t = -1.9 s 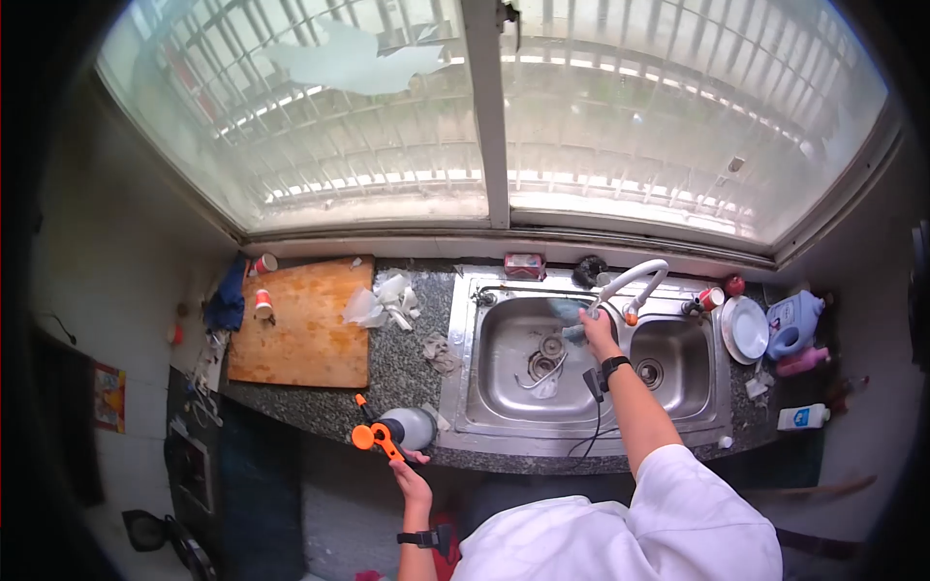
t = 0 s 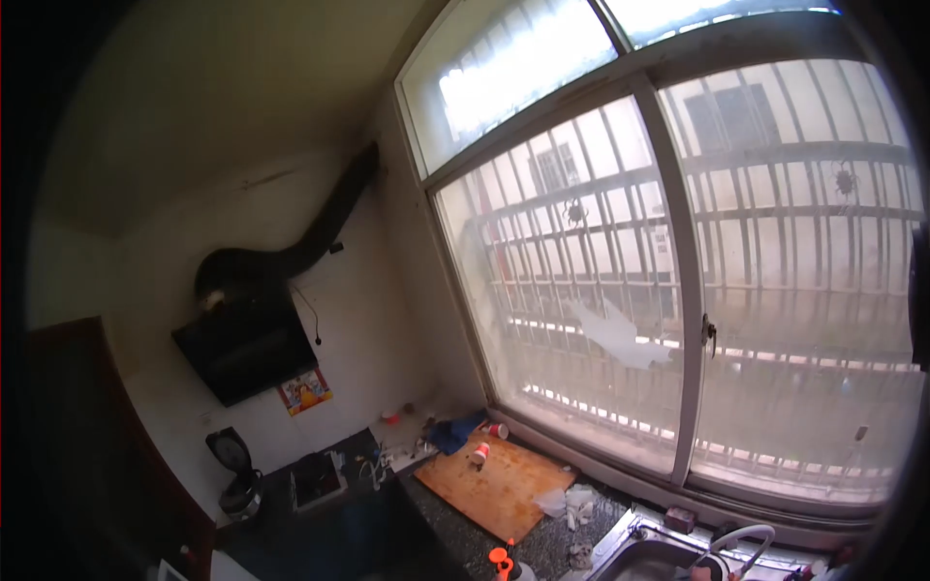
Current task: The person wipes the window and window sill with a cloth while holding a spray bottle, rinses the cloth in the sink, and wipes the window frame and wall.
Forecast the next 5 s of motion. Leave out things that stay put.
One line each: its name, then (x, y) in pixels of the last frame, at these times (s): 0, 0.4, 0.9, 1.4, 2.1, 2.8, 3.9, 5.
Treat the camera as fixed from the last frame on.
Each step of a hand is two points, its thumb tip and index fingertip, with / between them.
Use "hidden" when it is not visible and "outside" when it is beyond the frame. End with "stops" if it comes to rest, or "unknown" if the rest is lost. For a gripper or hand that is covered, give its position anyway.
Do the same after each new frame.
gray-green cleaning cloth: (695, 572) (677, 570) (674, 574) (677, 573) (680, 571) (682, 569) hidden outside
right hand: (689, 567)/(686, 571) (688, 569)/(690, 563) (680, 569)/(680, 561) (694, 573)/(686, 573) outside/(689, 571) outside/(698, 558) (695, 563)/(689, 568) (730, 570)/(723, 572)

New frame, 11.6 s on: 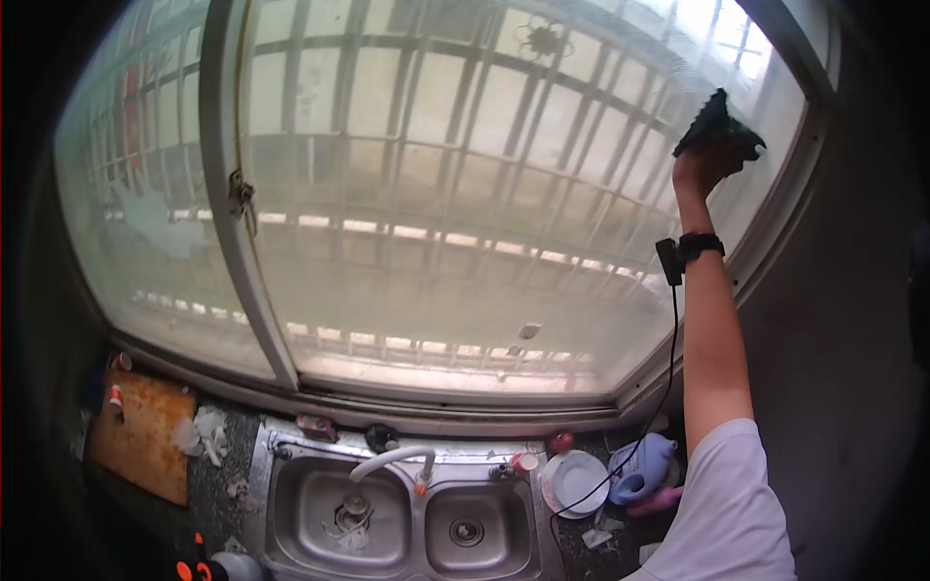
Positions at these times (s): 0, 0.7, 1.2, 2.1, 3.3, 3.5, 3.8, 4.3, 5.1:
white spray bottle with orange pump: hidden (232, 576) (238, 578) outside outside outside outside outside outside
gray-green cleaning cloth: hidden (510, 212) (348, 360) (321, 377) (307, 380) (323, 386) (404, 398) (446, 399) (531, 401)

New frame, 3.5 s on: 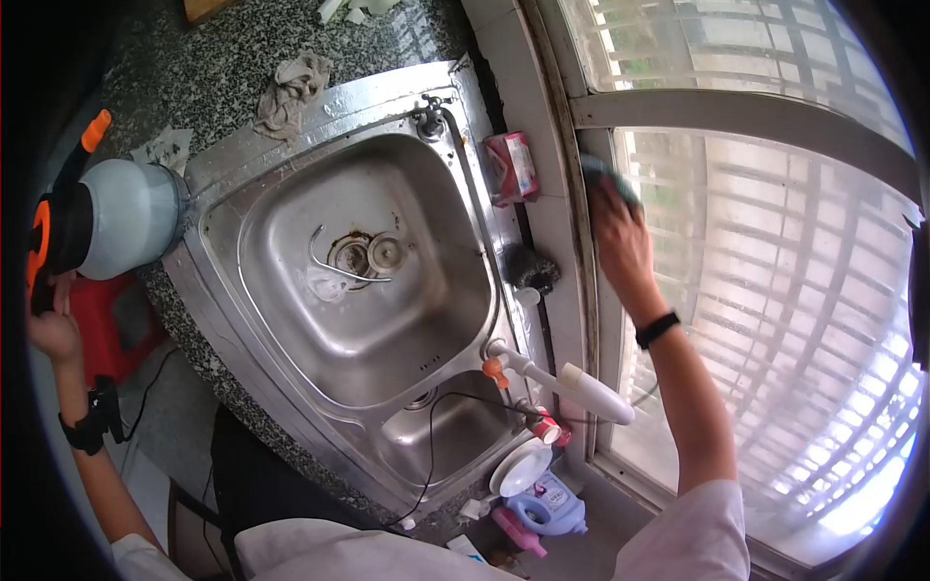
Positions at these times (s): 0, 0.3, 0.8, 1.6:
white spray bottle with orange pump: (102, 224) (100, 220) (98, 202) (86, 186)
gray-green cleaning cloth: (607, 182) (618, 305) (615, 344) (614, 411)
right hand: (607, 231)/(595, 205) (623, 321)/(611, 297) (615, 365)/(607, 342) (614, 424)/(611, 404)

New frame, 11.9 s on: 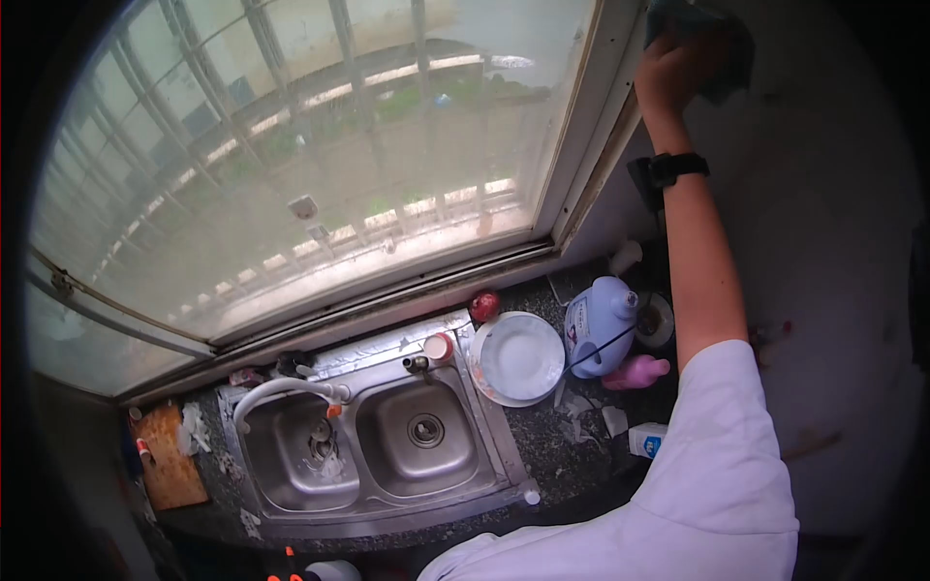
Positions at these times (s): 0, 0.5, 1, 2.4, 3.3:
white spray bottle with orange pump: hidden (328, 578) outside (213, 529) (215, 529)
gray-green cleaning cloth: hidden (612, 176) (403, 408) (257, 443) (259, 442)

